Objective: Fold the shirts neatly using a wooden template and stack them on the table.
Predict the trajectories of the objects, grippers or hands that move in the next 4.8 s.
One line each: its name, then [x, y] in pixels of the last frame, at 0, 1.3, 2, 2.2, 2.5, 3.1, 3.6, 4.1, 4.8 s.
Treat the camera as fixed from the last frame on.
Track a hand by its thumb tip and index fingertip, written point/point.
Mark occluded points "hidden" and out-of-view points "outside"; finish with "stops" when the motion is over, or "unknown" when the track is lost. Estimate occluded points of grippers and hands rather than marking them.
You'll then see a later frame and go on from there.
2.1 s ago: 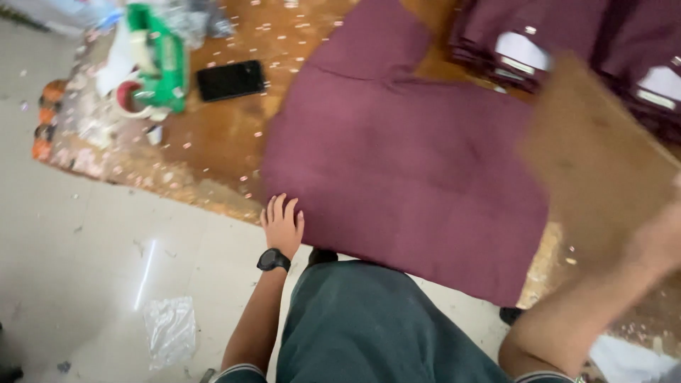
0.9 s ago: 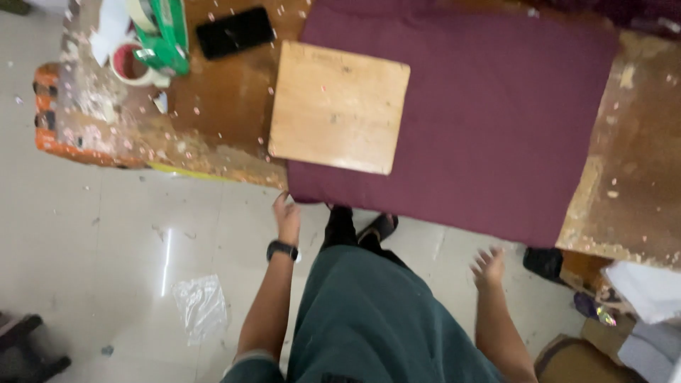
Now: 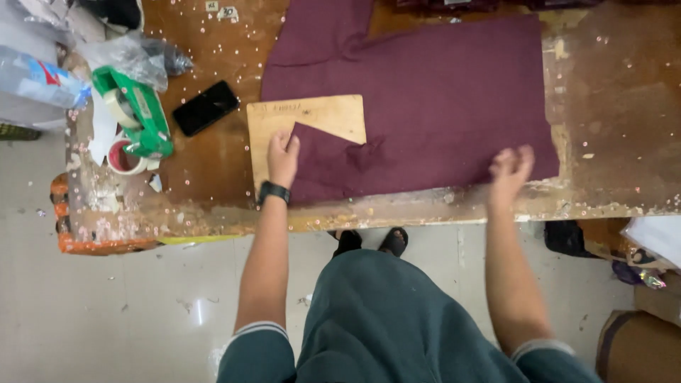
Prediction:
maroon short-sleeved shirt: [415, 112] [411, 108] [404, 142] [408, 145] [411, 142] [411, 142] [392, 138] [370, 140] [351, 142]
left hand: [296, 139]/[285, 129] [304, 23]/[279, 22] [306, 130]/[300, 116] [357, 115]/[351, 100] [384, 165]/[382, 145] [423, 145]/[410, 128] [543, 170]/[543, 165] [444, 184]/[436, 185] [421, 180]/[425, 176]
right hand: [505, 155]/[521, 151] [500, 29]/[496, 10] [501, 159]/[515, 140] [456, 177]/[464, 160] [468, 209]/[474, 197] [562, 116]/[572, 102] [538, 87]/[542, 77] [473, 121]/[460, 115] [415, 131]/[412, 124]

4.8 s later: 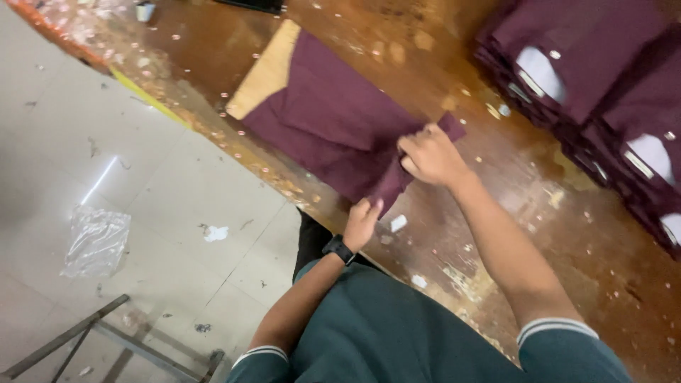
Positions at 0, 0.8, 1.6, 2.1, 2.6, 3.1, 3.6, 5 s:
wooden folding board: [266, 70] [266, 70] [266, 70] [358, 187] [449, 235] [468, 219] stops
maroon short-sleeved shirt: [346, 128] [318, 114] [329, 116] [332, 117] [337, 114] [343, 67] [364, 52] outside
left hand: [374, 205]/[380, 204] [247, 119]/[243, 125] [290, 199]/[292, 183] [295, 198]/[294, 188] [298, 162]/[290, 160] [270, 95]/[257, 77] [293, 56]/[289, 32] [353, 271]/[374, 266]
right hand: [401, 159]/[403, 152] [312, 55]/[326, 41] [397, 177]/[395, 163] [366, 191]/[366, 191] [442, 288]/[445, 290] [306, 160]/[307, 131] [325, 80]/[318, 62] [307, 133]/[306, 124]

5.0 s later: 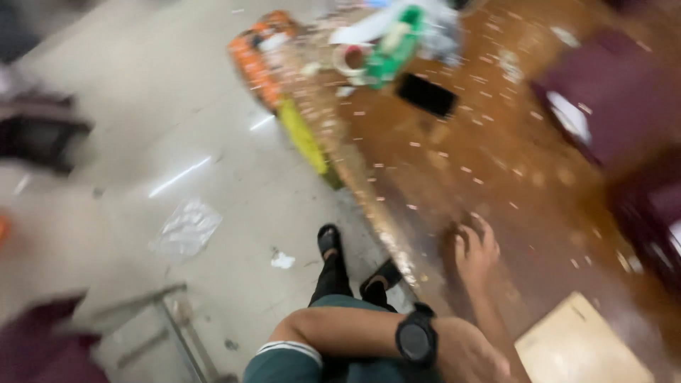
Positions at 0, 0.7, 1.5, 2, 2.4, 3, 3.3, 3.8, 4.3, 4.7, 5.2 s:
maroon short-sleeved shirt: [48, 346] [48, 346] outside outside outside [219, 317] [254, 347] outside outside [540, 271] [540, 271]
left hand: outside outside outside outside outside outside [170, 344]/[154, 338] [341, 340]/[344, 334] [430, 316]/[409, 316] [411, 195]/[415, 177] [525, 190]/[536, 172]
right hand: [461, 236]/[460, 228] [185, 338]/[187, 328] [105, 365]/[106, 362] [85, 376]/[87, 373] outside/[86, 381] [317, 310]/[335, 307] outside outside unknown

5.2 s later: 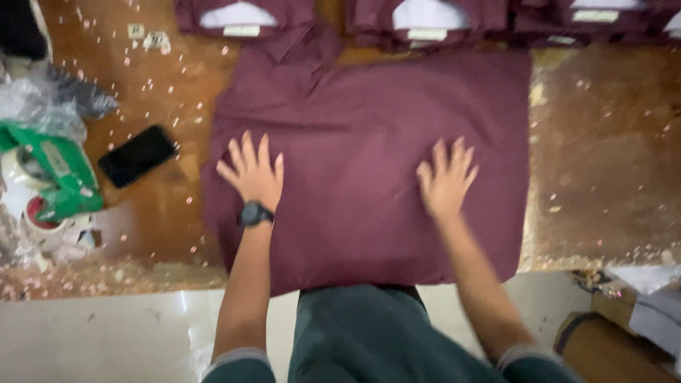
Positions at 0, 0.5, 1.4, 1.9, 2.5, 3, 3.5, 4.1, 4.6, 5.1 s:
wooden folding board: hidden hidden [610, 130] [275, 197] [270, 180] stops
maroon short-sleeved shirt: [372, 170] [372, 170] [372, 170] [372, 170] [386, 172] [392, 198] [398, 178] [384, 171] [380, 150] [373, 172]
left hand: [279, 158]/[264, 137] [368, 190]/[361, 170] [253, 267]/[233, 255] [198, 264]/[187, 248] [236, 296]/[226, 286] [263, 343]/[261, 334] [233, 217]/[216, 206] [326, 242]/[328, 218] [235, 79]/[217, 71] [232, 161]/[229, 143]
right hand: [422, 168]/[439, 145] [547, 190]/[547, 193] [675, 169]/outside [254, 164]/[254, 158] [484, 285]/[479, 288] [480, 305]/[469, 290] [514, 227]/[531, 226] [446, 219]/[457, 200] [478, 93]/[481, 73] [506, 142]/[511, 132]

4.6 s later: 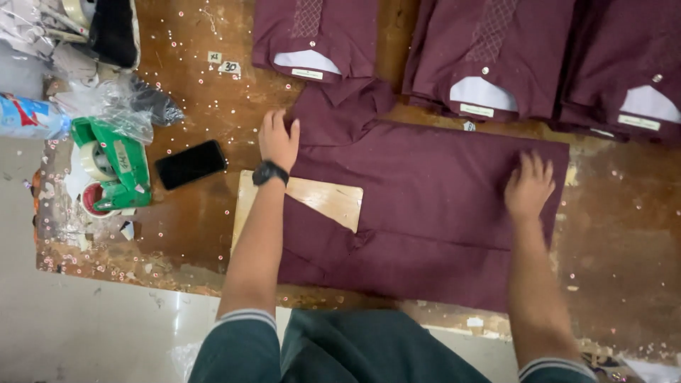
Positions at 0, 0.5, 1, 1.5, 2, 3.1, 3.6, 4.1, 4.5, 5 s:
maroon short-sleeved shirt: [415, 207] [406, 229] [398, 248] [398, 248] [398, 248] [393, 253] [370, 252] [365, 261] [322, 247] [304, 242]
left hand: [298, 121]/[284, 111] [285, 199]/[286, 182] [316, 244]/[311, 224] [398, 274]/[416, 262] [463, 282]/[484, 266] [537, 321]/[542, 299] [414, 296]/[407, 289] [442, 322]/[432, 305] [296, 296]/[299, 288] [259, 282]/[258, 283]
right hand: [516, 172]/[521, 155] [536, 224]/[542, 215] [472, 280]/[488, 259] [466, 308]/[483, 292] [532, 281]/[528, 265] [556, 235]/[558, 225] [492, 283]/[474, 279] [466, 287]/[458, 281] [269, 261]/[272, 250] [294, 205]/[301, 183]

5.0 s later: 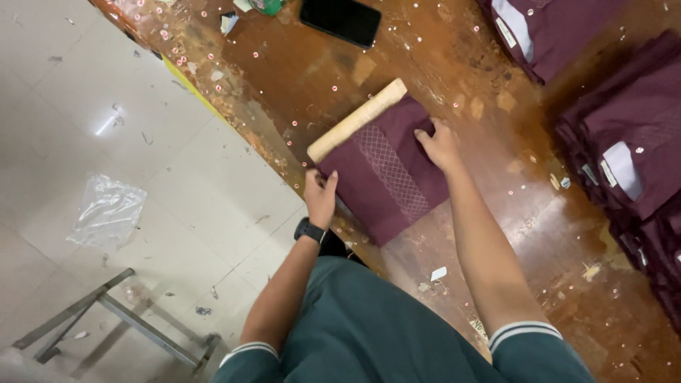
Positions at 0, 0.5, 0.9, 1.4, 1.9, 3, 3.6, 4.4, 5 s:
wooden folding board: [356, 120] [356, 120] [356, 120] [356, 120] [430, 281] [501, 297] stops
maroon short-sleeved shirt: [385, 170] [410, 185] [402, 182] [408, 184] [408, 178] [415, 170] [478, 241] outside outside
left hand: [334, 173]/[323, 173] [354, 247]/[362, 238] [357, 239]/[350, 227] [352, 221]/[345, 211] [357, 199]/[350, 194] [356, 187]/[347, 183] [412, 223]/[401, 215] outside [634, 132]/[647, 114]
right hand: [414, 131]/[429, 118] [483, 212]/[474, 204] [458, 218]/[462, 209] [437, 259]/[431, 255] [439, 322]/[437, 320] [444, 210]/[445, 204] [495, 289]/[502, 275] outside [651, 222]/[674, 219]

